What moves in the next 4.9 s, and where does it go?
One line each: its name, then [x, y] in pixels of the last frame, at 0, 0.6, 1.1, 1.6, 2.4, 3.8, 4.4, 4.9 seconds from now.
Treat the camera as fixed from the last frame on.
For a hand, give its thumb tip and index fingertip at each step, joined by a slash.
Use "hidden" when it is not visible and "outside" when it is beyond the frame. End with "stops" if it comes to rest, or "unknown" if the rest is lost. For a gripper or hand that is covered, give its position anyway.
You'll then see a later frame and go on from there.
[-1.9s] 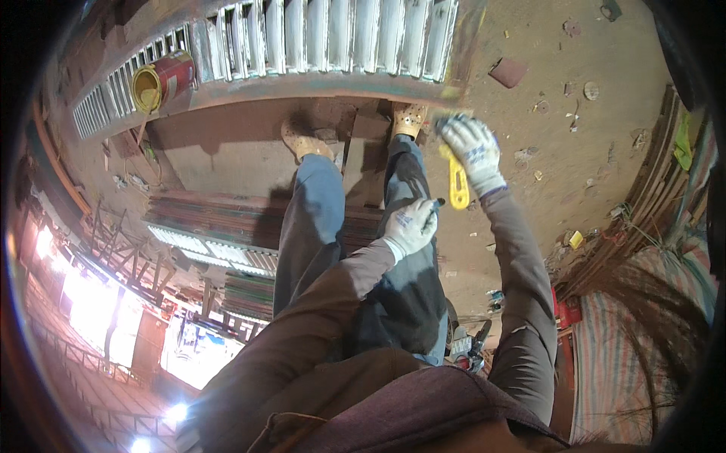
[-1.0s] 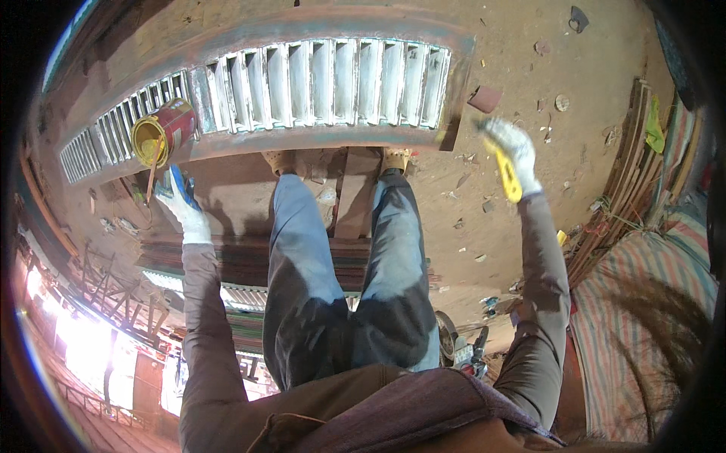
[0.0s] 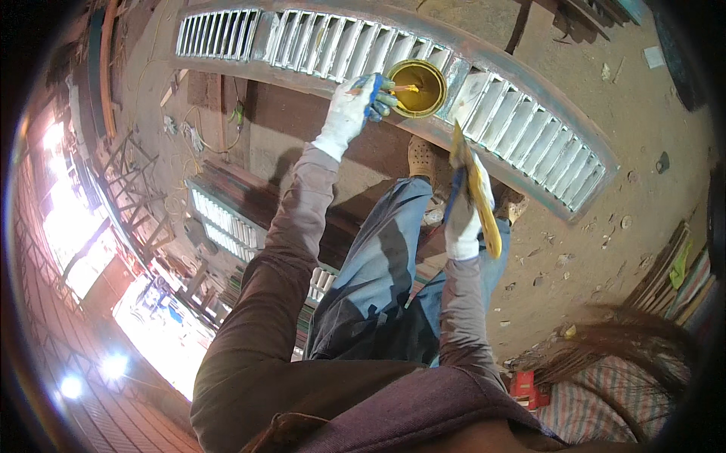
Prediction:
yellow-handled putty knife: [473, 181] [435, 120] [460, 155] [546, 239] [557, 229] [557, 235] [511, 204] [520, 216]
wooden stir stick: [389, 89] [377, 94] [408, 98] [403, 111] stops
left hand: [375, 79]/[388, 84] [360, 100]/[376, 102] [392, 117]/[394, 101] [370, 197]/[354, 168] [360, 232]/[363, 219] [350, 220]/[353, 213] stops
right hand: [464, 173]/[471, 158] [418, 116]/[428, 111] [439, 155]/[431, 146] [542, 234]/[549, 228] [557, 226]/[566, 220] [554, 231]/[559, 226] [514, 203]/[527, 196] [524, 212]/[533, 208]

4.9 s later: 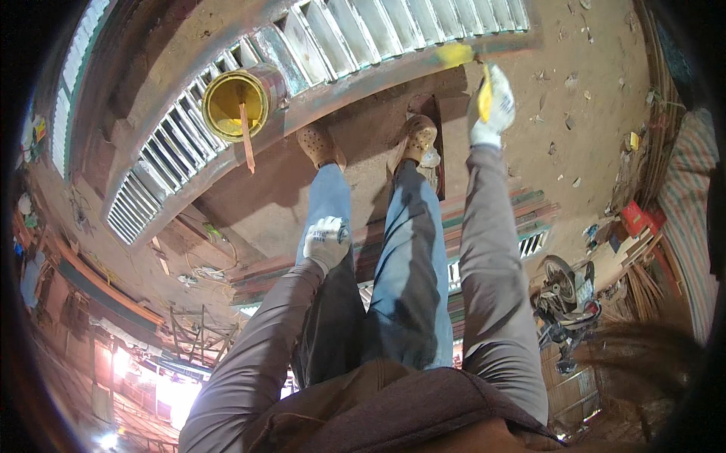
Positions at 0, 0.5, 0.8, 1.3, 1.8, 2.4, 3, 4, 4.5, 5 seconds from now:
yellow-handled putty knife: [487, 86] [410, 101] [339, 140] [453, 82] [352, 137] [399, 134] [435, 126] [399, 123] [426, 125] [367, 131]
left hand: [348, 233]/[345, 226] [342, 236]/[340, 228] [342, 234]/[340, 225] [344, 236]/[341, 226] [348, 236]/[345, 228] [349, 238]/[346, 229] [352, 241]/[349, 234] [325, 235]/[323, 227] [327, 243]/[321, 232] [291, 156]/[249, 133]
right hand: [486, 79]/[491, 67] [418, 93]/[417, 76] [347, 128]/[347, 110] [456, 76]/[450, 59] [365, 121]/[360, 104] [399, 115]/[387, 98] [435, 115]/[435, 96] [396, 103]/[377, 89] [426, 115]/[419, 98] [370, 115]/[365, 102]

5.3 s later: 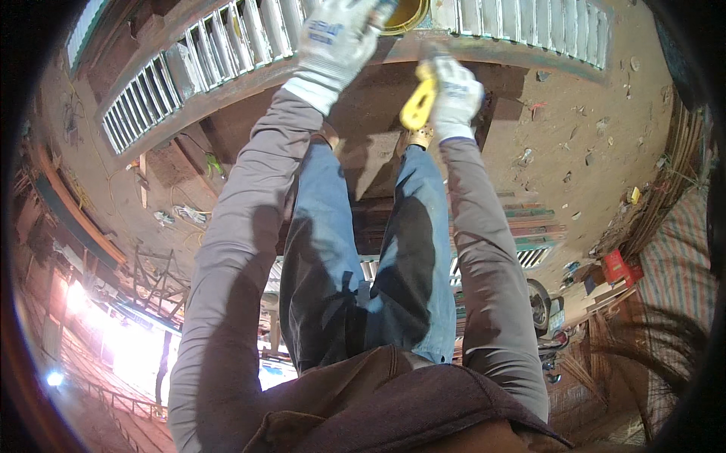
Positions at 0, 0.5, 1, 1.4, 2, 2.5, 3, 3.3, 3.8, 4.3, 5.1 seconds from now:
yellow-handled putty knife: [427, 85] [463, 106] [441, 55] [470, 70] [428, 79] [477, 80] [396, 88] [357, 115] [420, 111] [416, 83] [364, 117]
red can of yellow putty: [405, 14] [405, 14] [405, 14] [405, 14] [279, 2] [190, 65] [189, 73] stops
wooden stir stick: [383, 14] outside [328, 3] [394, 14] [209, 29] [152, 53] [152, 53] [152, 53] [152, 53] [152, 53] hidden
left hand: [379, 18]/outside outside [321, 0]/[322, 5] [393, 15]/outside [258, 20]/[259, 17] [188, 85]/[191, 78] [292, 177]/[296, 171] [333, 216]/[326, 201] [336, 215]/[332, 204] [332, 214]/[328, 203] [322, 210]/[317, 198]
right hand: [436, 75]/[435, 62] [449, 101]/[454, 85] [409, 45]/[408, 54] [438, 67]/[432, 57] [441, 76]/[443, 57] [478, 78]/[482, 60] [404, 82]/[405, 63] [370, 99]/[361, 81] [423, 93]/[408, 75] [429, 76]/[426, 57] [369, 101]/[356, 83]

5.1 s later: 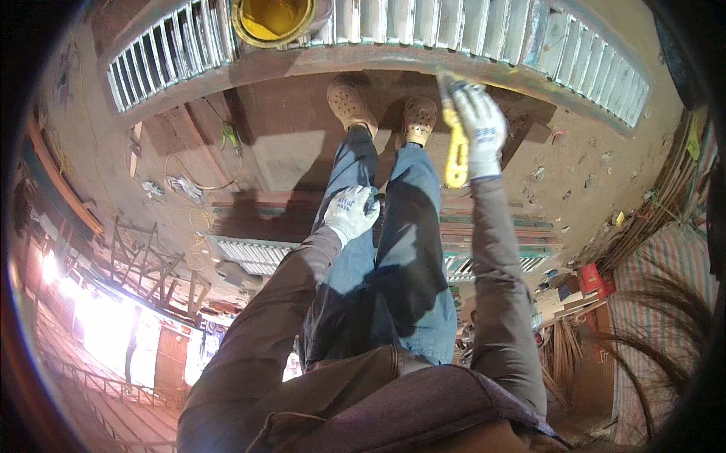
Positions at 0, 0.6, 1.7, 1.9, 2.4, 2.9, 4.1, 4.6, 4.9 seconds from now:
yellow-handled putty knife: [454, 126] [501, 135] [416, 80] [364, 84] [500, 103] [389, 121] [445, 91] [421, 89] [361, 102]
left hand: [375, 204]/[368, 190] [373, 206]/[363, 192] [290, 205]/[287, 196] [290, 207]/[287, 199] [299, 210]/[298, 202] stops
right hand: [461, 111]/[455, 90] [504, 129]/[508, 111] [421, 80]/[424, 64] [368, 81]/[374, 61] [496, 98]/[505, 85] [392, 106]/[392, 87] [450, 89]/[451, 69] [431, 86]/[429, 65] [369, 90]/[365, 70]

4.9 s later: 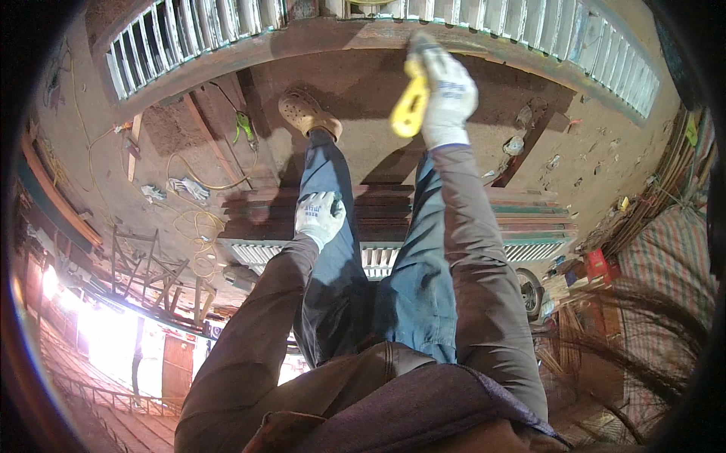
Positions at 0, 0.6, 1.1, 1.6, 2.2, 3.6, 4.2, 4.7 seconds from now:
yellow-handled putty knife: [416, 85] [482, 92] [445, 92] [484, 91] [383, 98] [387, 133] [438, 99] [407, 76]
right hand: [425, 74]/[421, 52] [483, 75]/[486, 57] [447, 73]/[440, 52] [488, 87]/[493, 67] [392, 82]/[384, 60] [384, 113]/[371, 96] [440, 84]/[435, 61] [410, 60]/[393, 38]

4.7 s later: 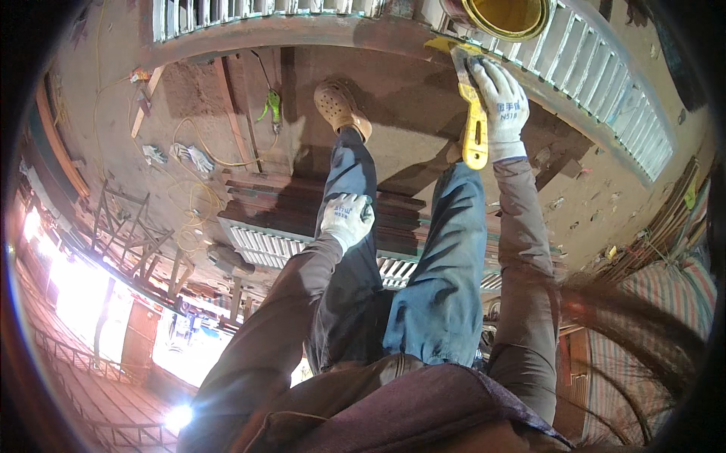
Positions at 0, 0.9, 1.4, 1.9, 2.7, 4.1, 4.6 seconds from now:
yellow-handled putty knife: [473, 103] [430, 109] [454, 105] [434, 108] [384, 80] [425, 89] [399, 86]
left hand: [366, 212]/[364, 204] [369, 212]/[364, 205] [364, 206]/[361, 200] [366, 208]/[361, 202] [365, 213]/[361, 205] [342, 210]/[338, 200] [348, 208]/[343, 197]
right hand: [479, 89]/[471, 64] [444, 91]/[433, 69] [463, 91]/[455, 68] [447, 91]/[436, 68] [406, 70]/[401, 44] [428, 87]/[436, 63] [411, 81]/[413, 51]

